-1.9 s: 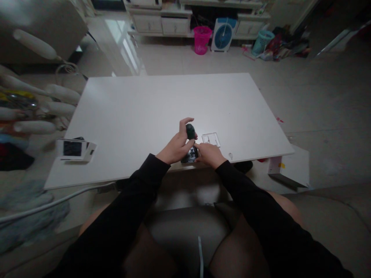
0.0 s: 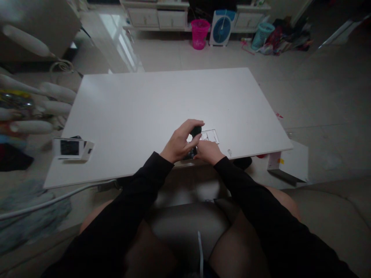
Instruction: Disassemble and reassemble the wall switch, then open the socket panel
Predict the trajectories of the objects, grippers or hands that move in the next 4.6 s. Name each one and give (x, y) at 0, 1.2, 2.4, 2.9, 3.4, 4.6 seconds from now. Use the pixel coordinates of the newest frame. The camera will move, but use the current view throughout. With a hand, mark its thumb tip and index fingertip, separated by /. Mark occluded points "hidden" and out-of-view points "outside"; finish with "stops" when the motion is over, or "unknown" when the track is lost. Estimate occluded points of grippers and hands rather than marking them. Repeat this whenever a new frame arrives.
left hand: (199, 135)/(205, 126) (198, 131)/(202, 121) (197, 132)/(202, 126) (197, 131)/(200, 127) (194, 132)/(199, 125) (197, 131)/(196, 126)

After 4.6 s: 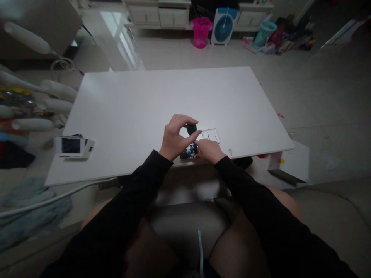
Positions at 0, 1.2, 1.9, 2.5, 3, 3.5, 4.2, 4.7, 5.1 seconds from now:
green-handled screwdriver: (192, 132) (195, 133) (193, 132) (194, 131) (197, 134) (196, 133) (176, 119) (169, 118) (172, 121)
left hand: (197, 130)/(197, 124) (197, 132)/(200, 125) (192, 130)/(201, 124) (197, 132)/(199, 123) (198, 135)/(205, 126) (197, 134)/(203, 124) (176, 115)/(168, 102) (171, 115)/(162, 103) (175, 117)/(168, 105)
right hand: (196, 156)/(195, 145) (196, 156)/(196, 145) (195, 156)/(196, 146) (195, 156)/(196, 145) (195, 156)/(196, 147) (196, 156)/(196, 145) (210, 137)/(209, 136) stops

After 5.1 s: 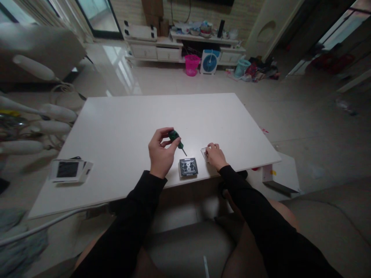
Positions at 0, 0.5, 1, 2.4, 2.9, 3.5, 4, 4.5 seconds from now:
green-handled screwdriver: (177, 142) (178, 141) (170, 138) (170, 138) (170, 138) (176, 144) (179, 146) (180, 147)
small metal screw: hidden hidden (194, 152) (194, 152) (192, 155) (185, 168) stops
left hand: (180, 139)/(173, 129) (180, 139)/(173, 129) (165, 132)/(154, 126) (163, 130)/(152, 125) (164, 130)/(153, 123) (177, 139)/(172, 129) (180, 142)/(178, 132) (182, 143)/(179, 134)
right hand: (208, 153)/(206, 153) (208, 152)/(205, 152) (195, 155)/(194, 154) (192, 154)/(192, 154) (194, 151)/(192, 154) (192, 178)/(189, 160) (194, 175)/(189, 161) (194, 175)/(189, 162)

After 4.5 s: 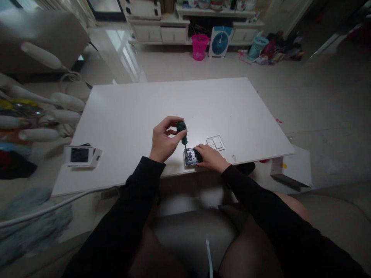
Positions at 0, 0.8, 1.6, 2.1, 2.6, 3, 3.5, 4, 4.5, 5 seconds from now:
green-handled screwdriver: (184, 136) (185, 136) (187, 137) (188, 138) (188, 139) (187, 138) (188, 140) (186, 138) (187, 139) (190, 141)
left hand: (185, 132)/(183, 121) (187, 132)/(185, 122) (190, 135)/(191, 126) (192, 137)/(192, 127) (196, 139)/(189, 130) (193, 137)/(188, 128) (194, 140)/(193, 131) (185, 137)/(193, 129) (192, 136)/(195, 127) (191, 140)/(199, 131)

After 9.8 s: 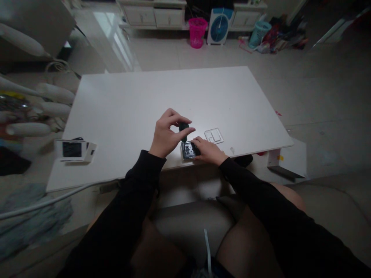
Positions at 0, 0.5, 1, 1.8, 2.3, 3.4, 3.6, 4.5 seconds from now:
left hand: (191, 127)/(191, 123) (193, 130)/(192, 125) (187, 127)/(194, 121) (191, 129)/(191, 124) (189, 127)/(189, 122) (182, 124)/(188, 117) (183, 125)/(189, 120) (189, 127)/(191, 121)

